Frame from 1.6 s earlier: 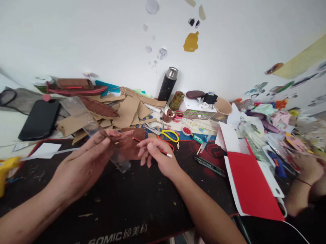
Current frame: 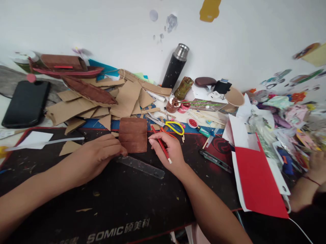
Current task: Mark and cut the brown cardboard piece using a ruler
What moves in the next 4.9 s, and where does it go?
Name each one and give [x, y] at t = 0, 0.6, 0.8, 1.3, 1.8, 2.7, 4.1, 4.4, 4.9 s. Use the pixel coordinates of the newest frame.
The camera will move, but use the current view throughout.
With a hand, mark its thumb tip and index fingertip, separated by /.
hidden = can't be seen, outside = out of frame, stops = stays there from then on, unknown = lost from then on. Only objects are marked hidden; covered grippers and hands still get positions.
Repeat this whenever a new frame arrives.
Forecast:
clear plastic ruler: [139, 165] [132, 170] [134, 163] [141, 182] [141, 181] [134, 157] [137, 143] [142, 149] [141, 151]
red pencil: [161, 144] [155, 134] [159, 137] [166, 135] [166, 134] [161, 138] [159, 146] [162, 152] [162, 151]
left hand: [118, 150]/[126, 158] [112, 147]/[124, 155] [111, 152]/[123, 156] [116, 169]/[132, 171] [117, 175]/[129, 173] [107, 154]/[119, 150] [117, 139]/[117, 139] [121, 137]/[119, 139] [123, 136]/[119, 140]
right hand: [151, 140]/[149, 143] [144, 128]/[142, 131] [148, 131]/[146, 133] [154, 127]/[152, 132] [154, 126]/[153, 132] [149, 132]/[148, 136] [146, 150]/[148, 143] [150, 155]/[151, 148] [151, 154]/[151, 147]

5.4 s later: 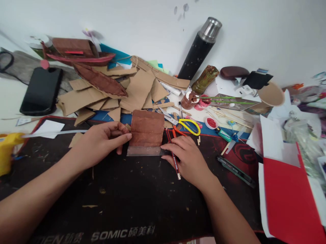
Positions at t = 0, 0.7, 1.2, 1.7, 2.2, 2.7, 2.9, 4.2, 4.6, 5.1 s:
left hand: [132, 134]/[127, 137] [132, 134]/[133, 127] [134, 135]/[132, 128] [135, 136]/[132, 127] stops

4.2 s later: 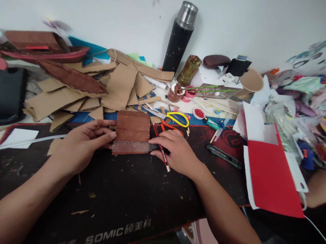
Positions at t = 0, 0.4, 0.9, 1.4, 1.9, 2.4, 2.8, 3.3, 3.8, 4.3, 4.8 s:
clear plastic ruler: [137, 147] [137, 147] [137, 147] [137, 147] [136, 147] [137, 147] [137, 146] [137, 147] [133, 154] [133, 150] [134, 150]
red pencil: [161, 148] [161, 147] [161, 147] [161, 147] [161, 147] [161, 147] [161, 147] [160, 148] [157, 153] stops

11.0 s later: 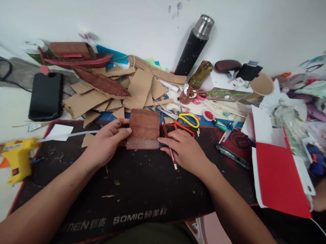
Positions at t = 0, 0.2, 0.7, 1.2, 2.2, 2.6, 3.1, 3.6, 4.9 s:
clear plastic ruler: [147, 144] [147, 144] [147, 144] [147, 144] [161, 145] [167, 144] stops
red pencil: [170, 146] [169, 147] [169, 146] [169, 146] [184, 150] [190, 150] [189, 148] stops
right hand: [161, 148]/[158, 140] [162, 147]/[157, 140] [161, 148]/[157, 140] [161, 148]/[157, 140] [175, 151]/[172, 143] [181, 150]/[177, 142] [181, 150]/[177, 142] [180, 149]/[176, 142] [179, 147]/[174, 141]

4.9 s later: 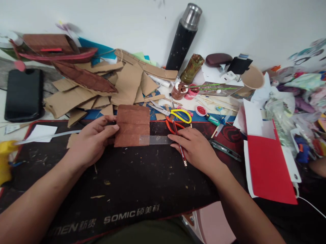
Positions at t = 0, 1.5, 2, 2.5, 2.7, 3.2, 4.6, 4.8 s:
clear plastic ruler: [159, 140] [173, 127] stops
red pencil: [180, 143] [161, 136] stops
square dark brown cardboard piece: [132, 125] [124, 118] stops
left hand: [123, 127]/[117, 120] [117, 122]/[110, 119] [122, 124]/[115, 117] [122, 125]/[114, 119] [122, 125]/[114, 118] [120, 124]/[114, 119] stops
right hand: [171, 144]/[166, 137] [147, 125]/[138, 138] [148, 125]/[141, 134] [148, 123]/[141, 132] stops

